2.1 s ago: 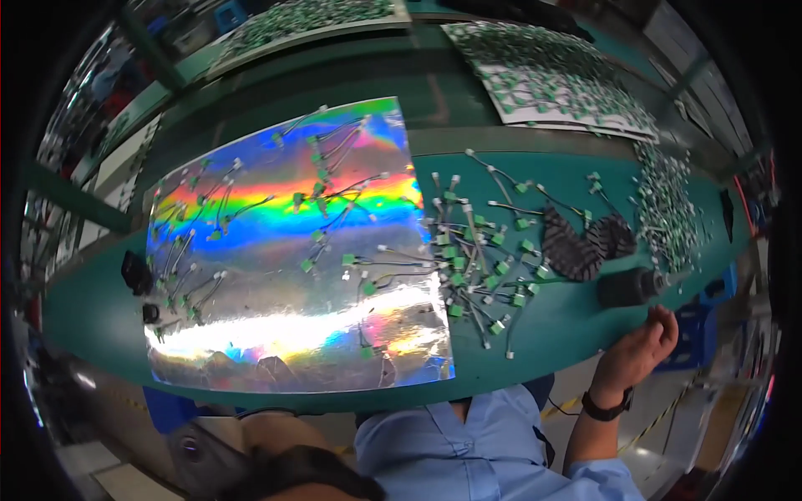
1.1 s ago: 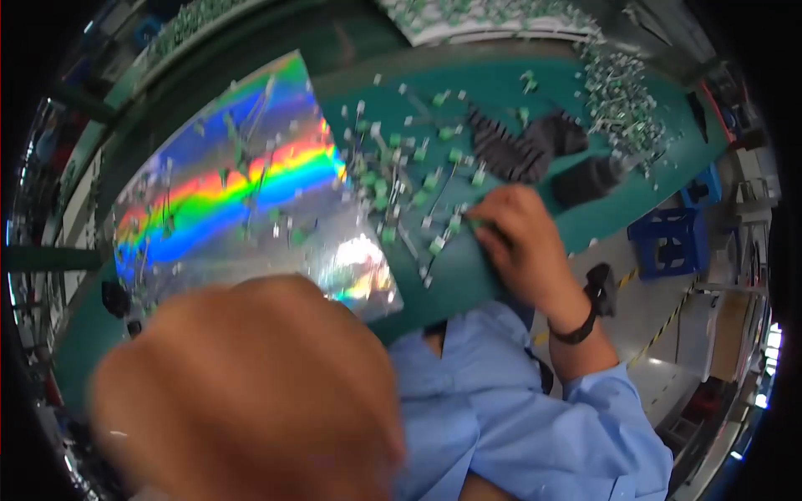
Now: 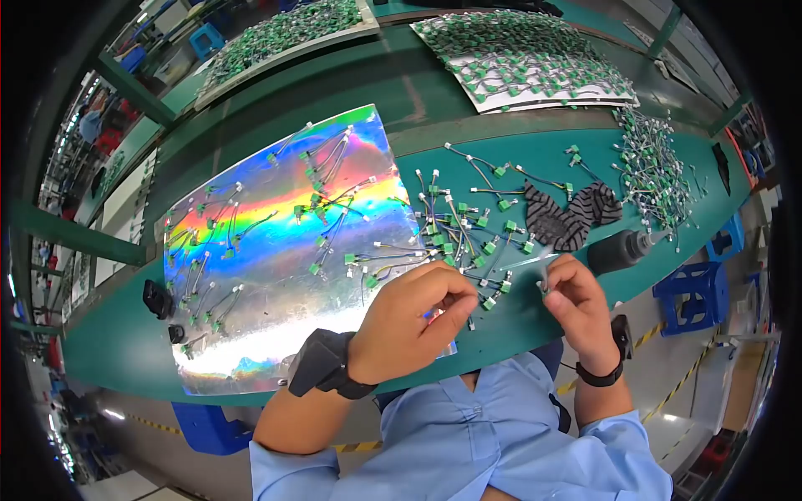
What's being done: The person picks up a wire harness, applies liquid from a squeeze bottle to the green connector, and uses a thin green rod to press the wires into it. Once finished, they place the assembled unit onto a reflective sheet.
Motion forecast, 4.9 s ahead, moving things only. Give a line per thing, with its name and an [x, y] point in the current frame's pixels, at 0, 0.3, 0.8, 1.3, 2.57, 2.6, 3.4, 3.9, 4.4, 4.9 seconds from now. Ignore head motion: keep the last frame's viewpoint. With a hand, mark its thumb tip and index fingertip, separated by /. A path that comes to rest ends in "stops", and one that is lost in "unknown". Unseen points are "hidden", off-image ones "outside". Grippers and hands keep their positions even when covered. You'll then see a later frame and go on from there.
wire harness with green connector: [544, 278] [507, 274] [517, 315] [517, 315] [506, 161] stops
left hand: [469, 314]/[470, 299] [478, 329]/[483, 301] [472, 337]/[480, 309] [476, 338]/[482, 311] [440, 283]/[447, 276] [440, 284]/[447, 277] [417, 263]/[425, 253] [364, 232]/[373, 224] [327, 218]/[339, 208] [329, 214]/[339, 202]
right hand: [540, 303]/[543, 293] [506, 303]/[502, 299] [492, 335]/[492, 316] [495, 336]/[492, 317] [530, 257]/[530, 241] [521, 265]/[519, 249] [479, 222]/[473, 203] [473, 209]/[467, 198] [439, 243]/[431, 236] [410, 307]/[401, 298]

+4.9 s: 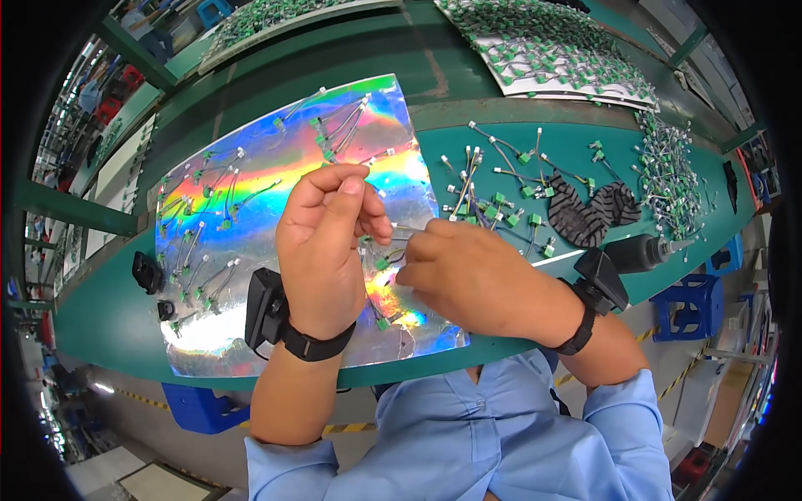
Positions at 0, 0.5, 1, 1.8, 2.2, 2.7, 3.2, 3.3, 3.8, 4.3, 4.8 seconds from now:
striped gray cloth: [589, 213] [589, 213] [589, 213] [589, 213] [589, 213] [605, 207] [609, 210] stops
wire harness with green connector: [376, 308] [405, 303] [521, 240] [520, 240] [474, 213] [464, 232] hidden hidden hidden hidden hidden
left hand: [351, 183]/[361, 171] [355, 187]/[364, 175] [481, 301]/[490, 266] [455, 276]/[466, 247] [437, 247]/[438, 223] [423, 239]/[422, 222] [429, 237]/[430, 226] [432, 237]/[434, 227] [477, 279]/[480, 268] [490, 290]/[496, 279] [450, 249]/[452, 236]
right hand: [425, 293]/[417, 282] [444, 303]/[436, 293] [494, 291]/[501, 278] [561, 257]/[568, 236] [547, 262]/[548, 238] [568, 220]/[577, 195] [545, 204]/[546, 181] [538, 192]/[538, 169] [476, 196]/[469, 172] [425, 211]/[413, 189] [523, 268]/[521, 246]

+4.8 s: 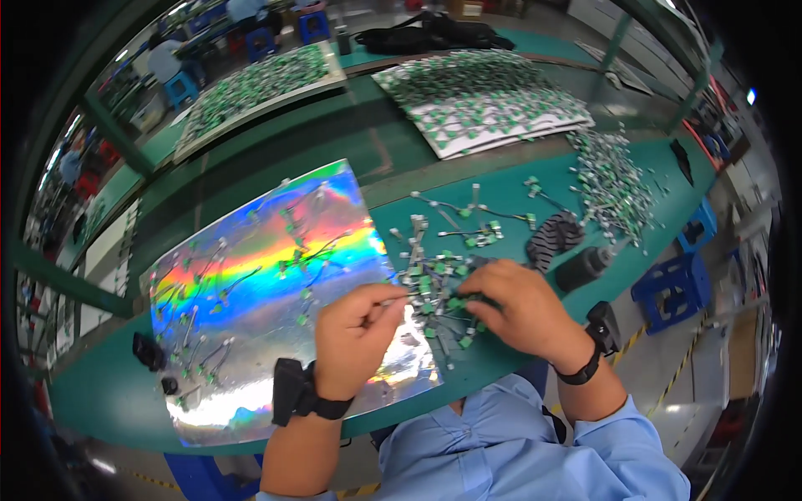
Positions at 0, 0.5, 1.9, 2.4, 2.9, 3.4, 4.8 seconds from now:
wire harness with green connector: [440, 346] [440, 346] [440, 346] [440, 346] [452, 331] [469, 328] [459, 322]
left hand: [405, 307]/[405, 295] [389, 311]/[388, 300] [405, 317]/[418, 301] [398, 312]/[408, 295] [406, 313]/[410, 295] [430, 343]/[429, 319] [421, 347]/[422, 324]
right hand: [476, 309]/[469, 290] [522, 332]/[520, 322] [477, 351]/[471, 340] [453, 371]/[458, 355] [484, 345]/[486, 336] [511, 338]/[515, 332] [540, 325]/[549, 311]

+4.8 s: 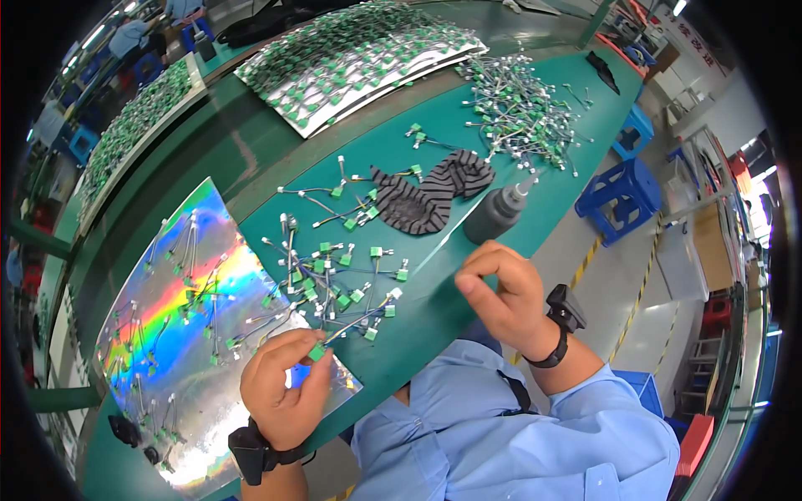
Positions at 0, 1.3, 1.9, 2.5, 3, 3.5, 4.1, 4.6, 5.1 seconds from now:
dark squeeze bottle: [495, 214] [480, 218] [489, 226] [528, 230] [537, 230] [520, 219] [470, 403] [441, 403] [437, 403]
wire harness with green connector: [356, 322] [330, 307] [276, 280] [326, 306] [330, 310] [344, 316] [345, 321] stops
left hand: [326, 358]/[313, 338] [295, 345]/[278, 320] [260, 339]/[265, 321] [300, 344]/[281, 327] [302, 349]/[284, 333] [308, 345]/[293, 328] [323, 358]/[310, 343] [325, 364]/[313, 346] [325, 365]/[313, 347]
right hand: [455, 299]/[462, 281] [471, 261]/[477, 206] [464, 246]/[479, 196] [527, 284]/[532, 195] [584, 265]/[546, 166] [569, 234]/[507, 183] [447, 440]/[507, 351] [435, 440]/[471, 357] [429, 437]/[464, 361]

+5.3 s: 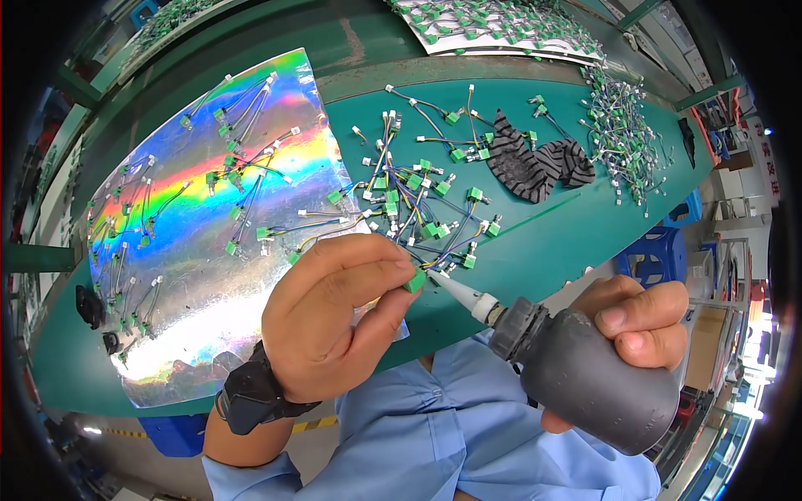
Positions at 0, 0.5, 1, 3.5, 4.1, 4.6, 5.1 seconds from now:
dark squeeze bottle: [586, 376] [590, 378] [586, 378] [586, 383] [633, 302] [655, 203] [645, 208]
right hand: [506, 418]/[638, 334] [514, 415]/[638, 330] [511, 414]/[630, 335] [504, 417]/[623, 339] [634, 349]/[645, 238] [671, 239]/[656, 199] [648, 220]/[643, 196]

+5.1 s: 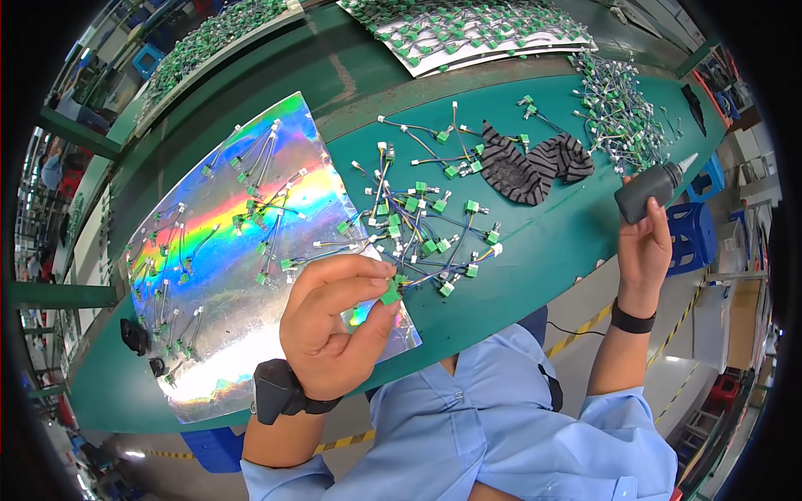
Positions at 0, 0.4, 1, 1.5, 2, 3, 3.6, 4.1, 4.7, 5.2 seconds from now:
dark squeeze bottle: [649, 190] [626, 189] stops
wire harness with green connector: [445, 274] [448, 273] [435, 255] [436, 275] [450, 277] [441, 266] [416, 290] [299, 196] [206, 208] [207, 217]
left hand: [393, 307]/[386, 286] [386, 310]/[386, 296] [376, 289]/[362, 258] [397, 314]/[378, 272] [404, 318]/[390, 285] [396, 308]/[382, 293] [422, 295]/[415, 278] [438, 288]/[430, 272] [474, 305]/[467, 294] [464, 326]/[461, 313]
right hand: [655, 202]/[648, 177] [619, 195]/[636, 179] [595, 258]/[620, 230] [429, 295]/[429, 241] [447, 296]/[450, 236] [492, 260]/[495, 224] [487, 257]/[493, 245] [390, 168]/[399, 158] [234, 182]/[234, 176] [261, 221]/[259, 209]

